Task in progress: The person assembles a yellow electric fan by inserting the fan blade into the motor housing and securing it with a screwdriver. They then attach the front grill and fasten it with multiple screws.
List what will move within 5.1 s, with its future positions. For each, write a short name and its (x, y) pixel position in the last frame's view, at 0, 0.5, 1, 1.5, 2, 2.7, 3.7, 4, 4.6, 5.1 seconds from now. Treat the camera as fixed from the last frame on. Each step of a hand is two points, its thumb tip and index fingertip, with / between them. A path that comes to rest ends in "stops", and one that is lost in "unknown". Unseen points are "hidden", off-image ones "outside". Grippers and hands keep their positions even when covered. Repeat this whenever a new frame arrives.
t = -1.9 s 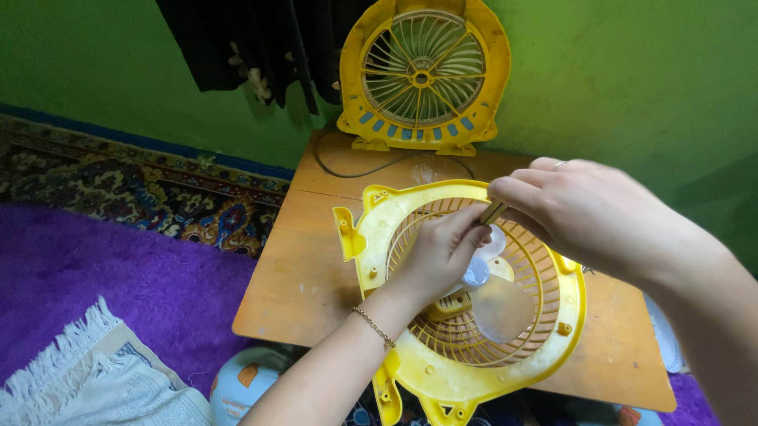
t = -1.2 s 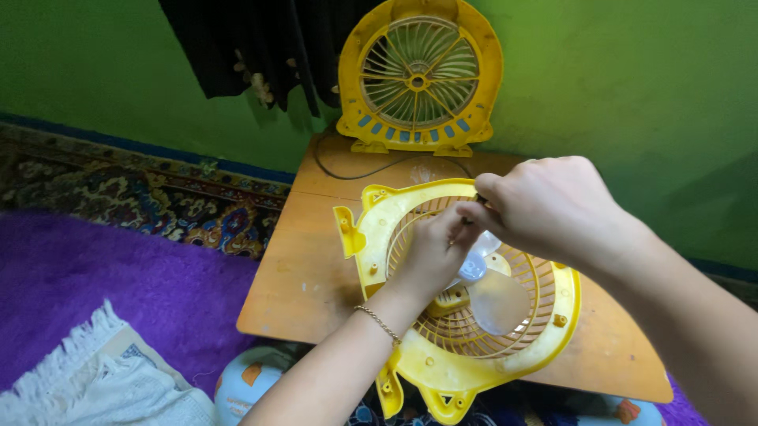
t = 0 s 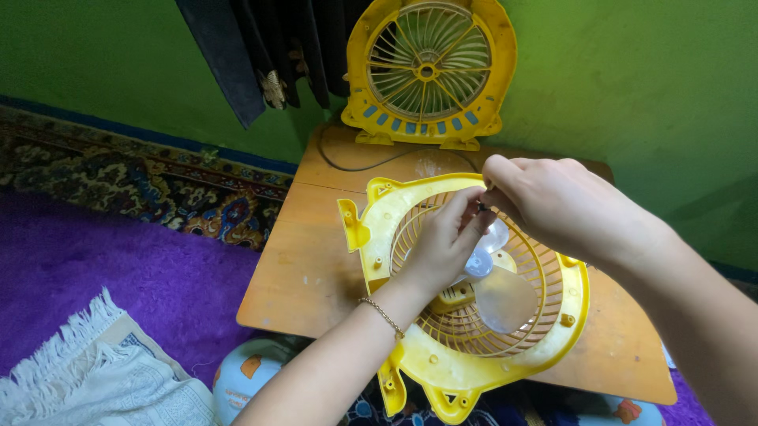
screwdriver: (483, 205) (476, 219) (478, 222) (481, 225) (480, 246) (467, 267) (497, 271) (506, 300) (633, 313) (589, 349)
left hand: (487, 215)/(489, 195) (505, 218)/(495, 211) (485, 212)/(478, 217) (410, 199)/(408, 167) (396, 256)/(384, 252) (413, 363)/(390, 325) (386, 278)/(384, 232) (380, 290)/(377, 239) (381, 284)/(384, 232) (393, 241)/(387, 180)
right hand: (483, 197)/(507, 187) (487, 199)/(496, 193) (450, 193)/(486, 188) (477, 202)/(492, 205) (495, 223)/(479, 229) (493, 215)/(474, 217) (522, 225)/(509, 227) (546, 274)/(533, 286) (650, 278)/(643, 280) (653, 366)/(651, 365)

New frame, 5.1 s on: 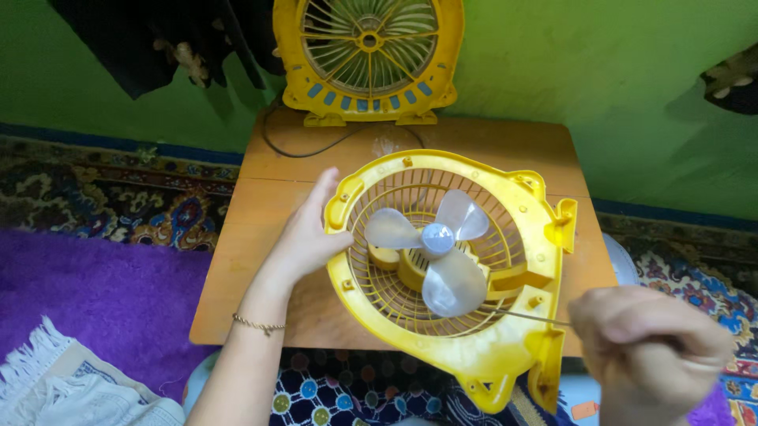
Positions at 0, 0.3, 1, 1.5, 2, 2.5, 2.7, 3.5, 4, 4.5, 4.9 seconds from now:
yellow fan housing with motor and blade: (448, 260) (442, 262) (449, 282) (458, 291) (455, 290) (435, 289) (443, 291) (447, 279) stops
screwdriver: (559, 322) (608, 308) (574, 322) (579, 334) (538, 320) (475, 318) (506, 308) (490, 321) (507, 323) (495, 320) (507, 333)
left hand: (352, 232)/(337, 166) (384, 209)/(367, 150) (355, 219)/(359, 173) (370, 217)/(381, 172) (375, 215)/(386, 168) (378, 205)/(402, 161) (403, 195)/(432, 162) (491, 352)/(512, 335) (496, 341)/(483, 336) (499, 343)/(522, 339) (498, 355)/(525, 335)
right hand: (623, 331)/(621, 332) (691, 302)/(707, 316) (636, 316)/(649, 322) (642, 339)/(654, 346) (587, 344)/(567, 336) (509, 323)/(489, 321) (488, 316)/(501, 298) (524, 363)/(516, 340) (531, 345)/(560, 331) (548, 369)/(522, 337) (549, 373)/(524, 324)

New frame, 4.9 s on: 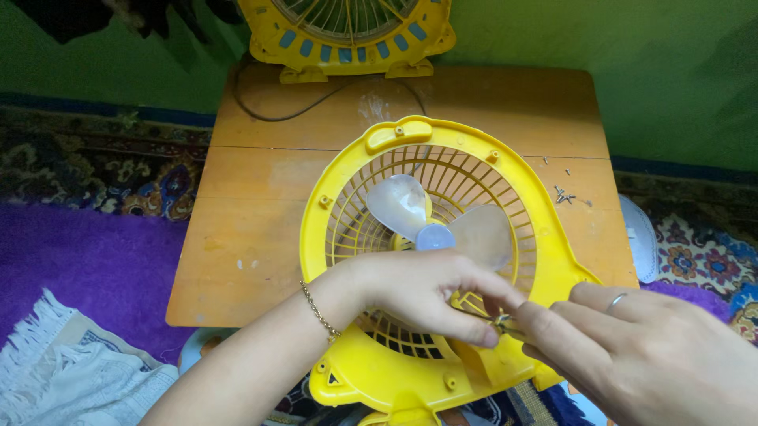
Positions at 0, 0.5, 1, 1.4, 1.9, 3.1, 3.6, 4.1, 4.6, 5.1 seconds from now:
screwdriver: (502, 321) (496, 318) (513, 307) (510, 310) (516, 304) (519, 291) (521, 293) (515, 294) (528, 293) (528, 304)
left hand: (490, 347)/(522, 323) (486, 326)/(512, 316) (504, 330)/(521, 302) (502, 331)/(527, 317) (508, 325)/(513, 299) (510, 304)/(533, 310) (513, 328)/(510, 298) (504, 314)/(520, 294) (522, 320)/(534, 298) (509, 324)/(529, 300)
right hand: (548, 365)/(523, 310) (523, 360)/(515, 310) (524, 329)/(558, 314) (581, 368)/(525, 303) (526, 327)/(550, 297) (551, 322)/(537, 294) (527, 306)/(560, 293) (559, 329)/(559, 300) (532, 305)/(568, 294) (589, 337)/(553, 292)

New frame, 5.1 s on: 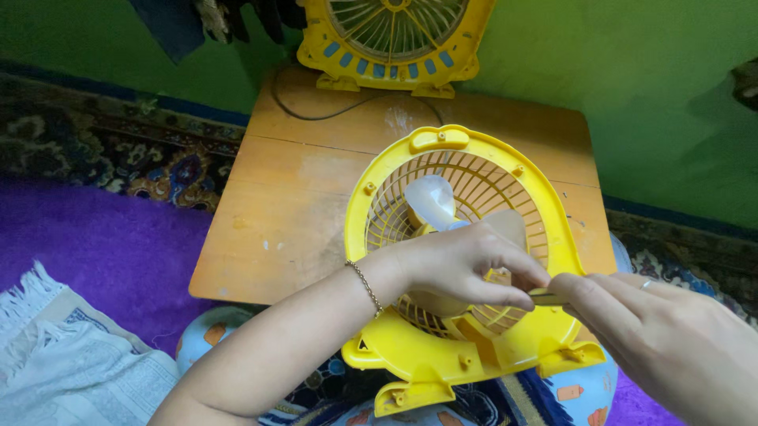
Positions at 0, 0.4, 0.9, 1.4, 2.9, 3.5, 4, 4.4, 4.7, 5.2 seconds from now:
left hand: (524, 309)/(542, 292) (538, 333)/(537, 288) (536, 315)/(528, 305) (539, 319)/(553, 302) (537, 321)/(546, 317) (559, 331)/(552, 315) (534, 334)/(539, 325) (532, 333)/(539, 326) (535, 318)/(545, 308) (535, 324)/(533, 312)
right hand: (588, 330)/(561, 289) (574, 334)/(566, 295) (557, 315)/(597, 314) (577, 326)/(557, 282) (587, 339)/(557, 295) (576, 328)/(601, 318) (553, 321)/(589, 319) (585, 347)/(558, 298) (591, 332)/(594, 310) (569, 313)/(600, 310)

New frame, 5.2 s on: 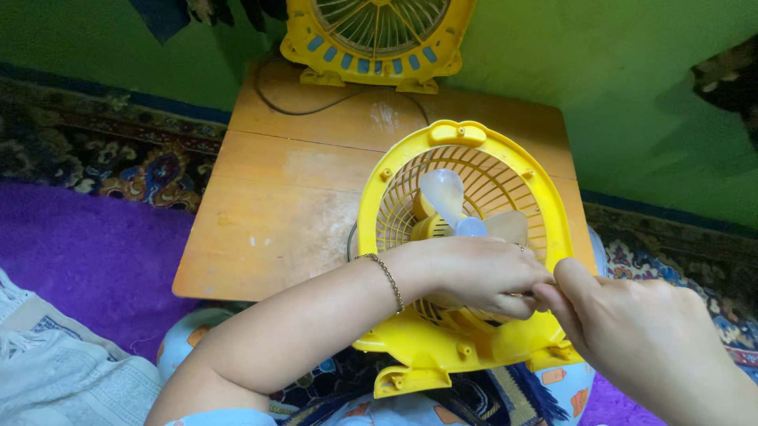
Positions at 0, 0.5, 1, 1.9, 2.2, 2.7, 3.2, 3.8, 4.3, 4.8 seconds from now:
yellow fan housing with motor and blade: (464, 245) (463, 243) (462, 241) (469, 250) (468, 250) (469, 249) (473, 249) (482, 246) (476, 242) (476, 242)
screwdriver: (535, 292) (590, 291) (556, 291) (538, 313) (547, 313) (538, 307) (538, 303) (523, 293) (529, 282) (531, 281)
left hand: (522, 310)/(519, 299) (480, 227)/(494, 205) (377, 209)/(372, 151) (376, 213)/(382, 179) (374, 213)/(379, 180) (378, 210)/(383, 178) (387, 206)/(393, 176) (420, 204)/(437, 168) (521, 300)/(531, 275) (524, 301)/(523, 257)
right hand: (553, 298)/(582, 294) (620, 300)/(631, 284) (576, 294)/(593, 290) (559, 329)/(579, 319) (572, 332)/(582, 308) (560, 331)/(571, 311) (557, 325)/(569, 310) (524, 302)/(560, 300) (557, 315)/(547, 269) (511, 294)/(533, 271)

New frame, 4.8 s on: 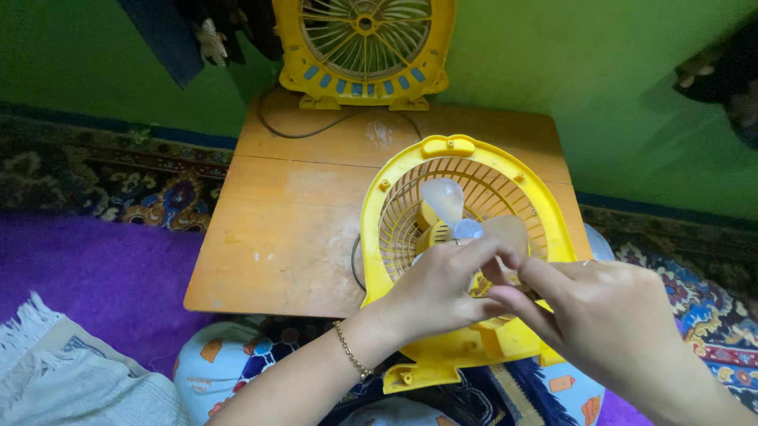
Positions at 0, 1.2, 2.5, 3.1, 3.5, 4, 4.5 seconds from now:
screwdriver: (519, 288) (505, 287) (509, 292) (512, 288) (505, 285) stops
left hand: (513, 308)/(509, 264) (509, 305)/(515, 248) (505, 313)/(499, 283) (501, 302)/(514, 279) (509, 306)/(500, 272) (500, 300)/(503, 263) (503, 304)/(503, 282)
right hand: (501, 301)/(521, 278) (542, 314)/(524, 275) (508, 305)/(529, 289) (544, 318)/(542, 286) (504, 297)/(539, 287) (519, 306)/(537, 283) (525, 316)/(523, 285)

